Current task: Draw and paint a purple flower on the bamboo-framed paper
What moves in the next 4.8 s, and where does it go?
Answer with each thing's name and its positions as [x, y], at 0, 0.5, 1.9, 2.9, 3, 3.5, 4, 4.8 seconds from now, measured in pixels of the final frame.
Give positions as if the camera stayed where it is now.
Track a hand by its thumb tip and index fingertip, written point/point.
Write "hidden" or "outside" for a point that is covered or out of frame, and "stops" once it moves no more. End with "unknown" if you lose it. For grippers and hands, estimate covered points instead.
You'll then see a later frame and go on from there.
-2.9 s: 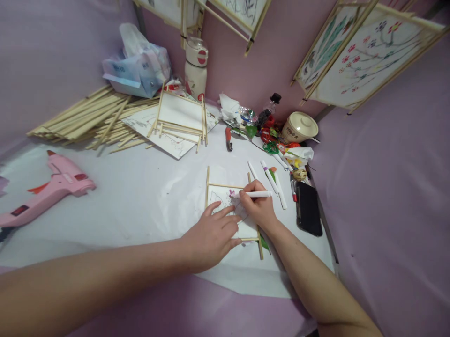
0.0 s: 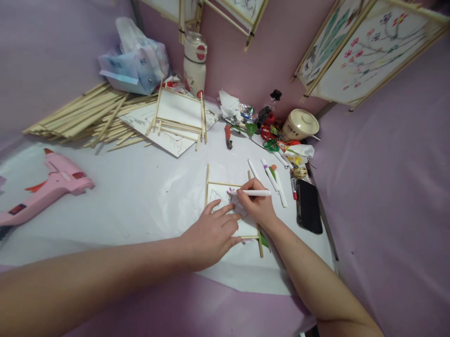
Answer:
white marker with purple tip: [251, 192] [252, 192] [258, 192] [257, 192] [259, 191] stops
right hand: [239, 191]/[244, 195] [240, 191]/[244, 194] [246, 191]/[250, 195] [245, 190]/[250, 195] [247, 189]/[252, 195] stops

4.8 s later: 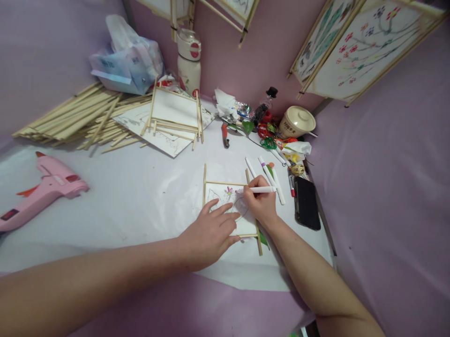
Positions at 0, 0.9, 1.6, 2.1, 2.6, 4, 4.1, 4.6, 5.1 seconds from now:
right hand: [246, 187]/[251, 194] [244, 189]/[249, 194] [245, 188]/[250, 193] [246, 188]/[251, 193] [245, 188]/[250, 194] [248, 187]/[253, 193] [247, 187]/[251, 193] [246, 187]/[251, 193] [254, 181]/[257, 186]

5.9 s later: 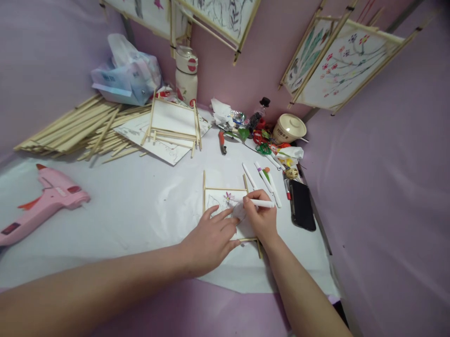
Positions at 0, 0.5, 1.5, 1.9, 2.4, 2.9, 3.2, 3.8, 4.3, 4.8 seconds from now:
right hand: [246, 197]/[247, 201] [242, 200]/[243, 205] [238, 202]/[239, 206] [239, 202]/[239, 206] [241, 200]/[243, 206] [239, 202]/[239, 206] [242, 200]/[243, 206] [239, 201]/[240, 206] stops

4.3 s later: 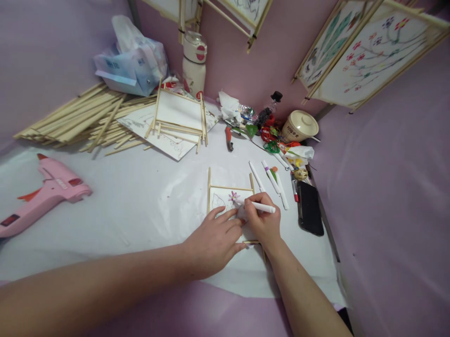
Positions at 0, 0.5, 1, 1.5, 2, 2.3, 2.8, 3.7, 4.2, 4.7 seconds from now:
white marker with purple tip: [256, 205] [254, 206] [256, 206] [265, 203] [261, 202] stops
right hand: [248, 200]/[248, 206] [245, 203]/[245, 206] [248, 201]/[249, 206] [258, 198]/[257, 203] [254, 197]/[254, 203] stops

